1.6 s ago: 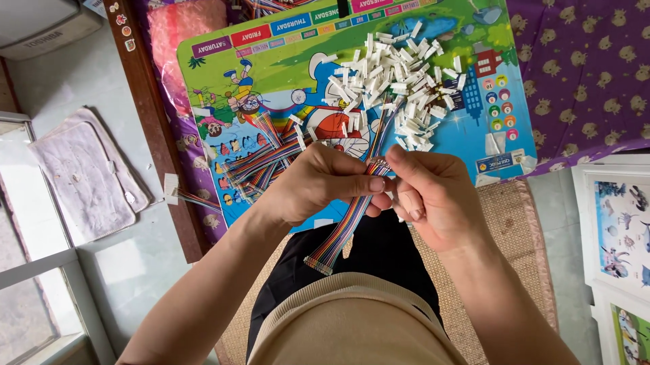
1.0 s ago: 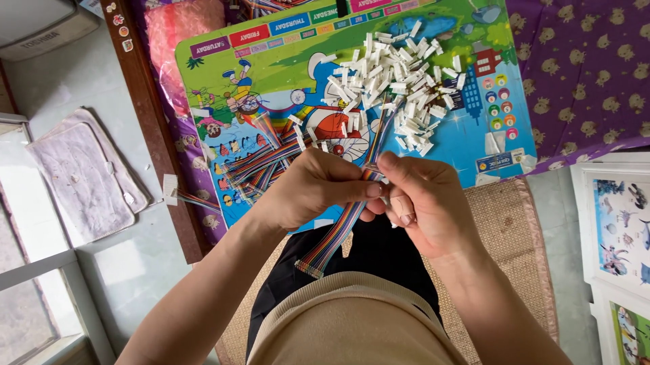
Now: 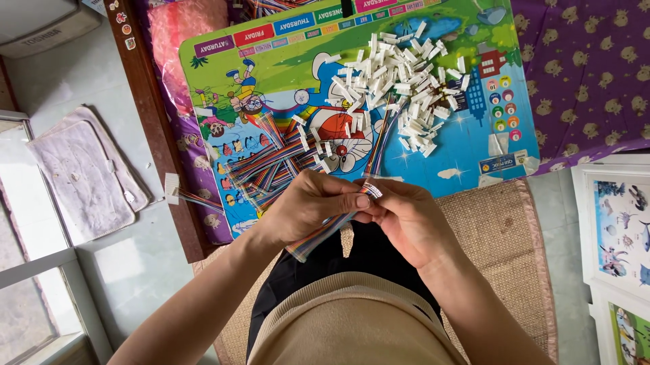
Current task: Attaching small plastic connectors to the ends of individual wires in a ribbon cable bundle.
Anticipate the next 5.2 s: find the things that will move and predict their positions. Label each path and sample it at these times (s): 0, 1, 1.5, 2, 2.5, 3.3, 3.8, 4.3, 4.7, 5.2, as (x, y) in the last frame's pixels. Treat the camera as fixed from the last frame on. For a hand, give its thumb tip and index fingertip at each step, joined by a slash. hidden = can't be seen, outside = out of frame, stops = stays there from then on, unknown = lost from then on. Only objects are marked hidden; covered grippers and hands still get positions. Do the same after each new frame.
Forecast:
rainbow ribbon cable: (330, 223) (305, 223) (304, 223) (305, 236) (310, 212) (275, 171) hidden hidden hidden hidden
rainbow ribbon cable: (381, 140) (381, 140) (381, 140) (381, 140) (381, 140) (378, 142) (370, 140) (313, 141) (277, 163) (285, 161)
small white plastic connector: (375, 192) (375, 214) (372, 215) (370, 208) (370, 195) hidden hidden hidden hidden hidden
left hand: (374, 204)/(379, 210) (367, 229)/(365, 234) (364, 228)/(363, 230) (364, 218)/(365, 234) (362, 205)/(357, 224) (312, 160)/(313, 140) (385, 185)/(387, 175) (339, 177)/(335, 178) (152, 169)/(165, 166) (108, 208)/(113, 210)
right hand: (366, 190)/(361, 188) (382, 219)/(372, 205) (376, 217)/(369, 207) (366, 213)/(369, 203) (368, 205)/(368, 194) (359, 176)/(381, 176) (379, 187)/(374, 189) (344, 198)/(346, 204) (307, 217)/(316, 228) (314, 211)/(311, 216)

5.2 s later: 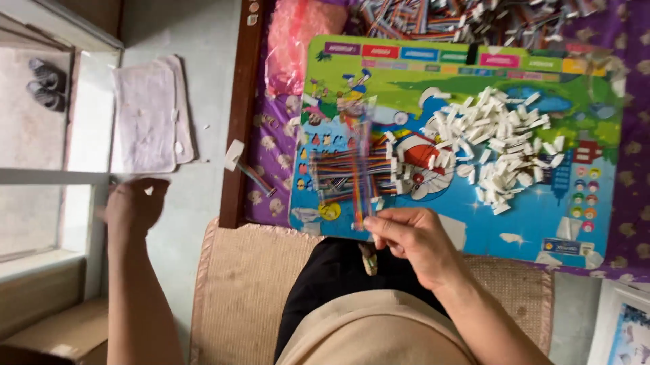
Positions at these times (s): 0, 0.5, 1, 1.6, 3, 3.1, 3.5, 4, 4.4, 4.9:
rainbow ribbon cable: (363, 170) (343, 165) (345, 167) (371, 227) (366, 250) (368, 250) (365, 248) stops
left hand: (164, 182)/(165, 185) (367, 215)/(372, 220) (371, 207)/(369, 218) (397, 202)/(396, 212) (402, 230)/(400, 240) (405, 234)/(402, 245) (401, 225)/(397, 237) (398, 227)/(397, 235) (400, 230)/(394, 240) (390, 224)/(391, 236)
right hand: (367, 223)/(362, 227) (360, 222)/(358, 224) (365, 232)/(369, 240) (415, 192)/(408, 214) (399, 186)/(382, 197) (400, 187)/(387, 198) (402, 187)/(404, 230) (395, 186)/(408, 221) (400, 187)/(413, 238) (401, 190)/(402, 232)

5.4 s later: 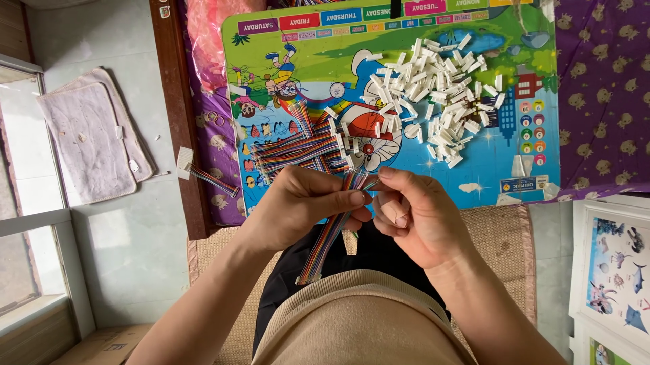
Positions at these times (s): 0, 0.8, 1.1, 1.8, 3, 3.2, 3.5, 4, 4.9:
rainbow ribbon cable: (332, 227) (334, 234) (325, 242) (318, 213) (316, 220) (320, 225) (319, 227) (313, 226) (305, 228)
small white plastic connector: hidden hidden hidden hidden (375, 182) (371, 198) (372, 200) (372, 212) (373, 212)
left hand: (366, 201)/(362, 217) (368, 207)/(366, 222) (369, 216)/(365, 228) (362, 196)/(371, 200) (352, 203)/(359, 207) (361, 213)/(364, 219) (361, 213)/(365, 220) (362, 221)/(368, 225) (357, 227)/(360, 232)
right hand: (383, 173)/(370, 188) (379, 171)/(380, 217) (351, 176)/(347, 203) (365, 174)/(358, 173) (377, 192)/(369, 165) (373, 200)/(362, 176) (373, 207)/(361, 196) (374, 215)/(363, 204) (380, 215)/(368, 202)

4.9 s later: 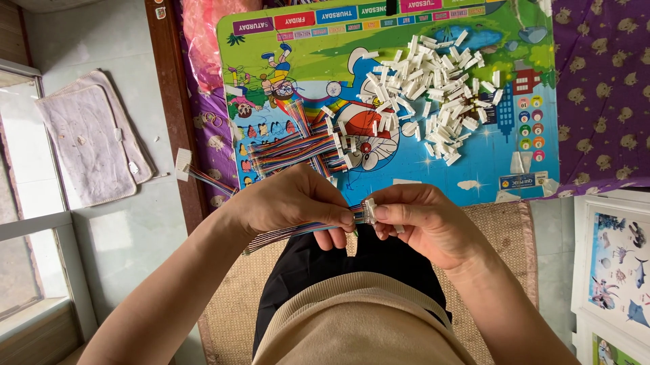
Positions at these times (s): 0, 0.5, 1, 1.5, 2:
rainbow ribbon cable: (303, 228) (304, 225) (308, 224) (317, 216) (321, 205)
small white plastic connector: (371, 211) (370, 213) (372, 211) (376, 205) (376, 193)
left hand: (355, 226)/(358, 231) (356, 226)/(355, 230) (359, 223)/(359, 229) (361, 215)/(364, 233) (355, 198)/(346, 216)
right hand: (378, 214)/(366, 201) (376, 214)/(364, 204) (372, 213)/(366, 208) (377, 211)/(375, 202) (376, 197)/(374, 188)

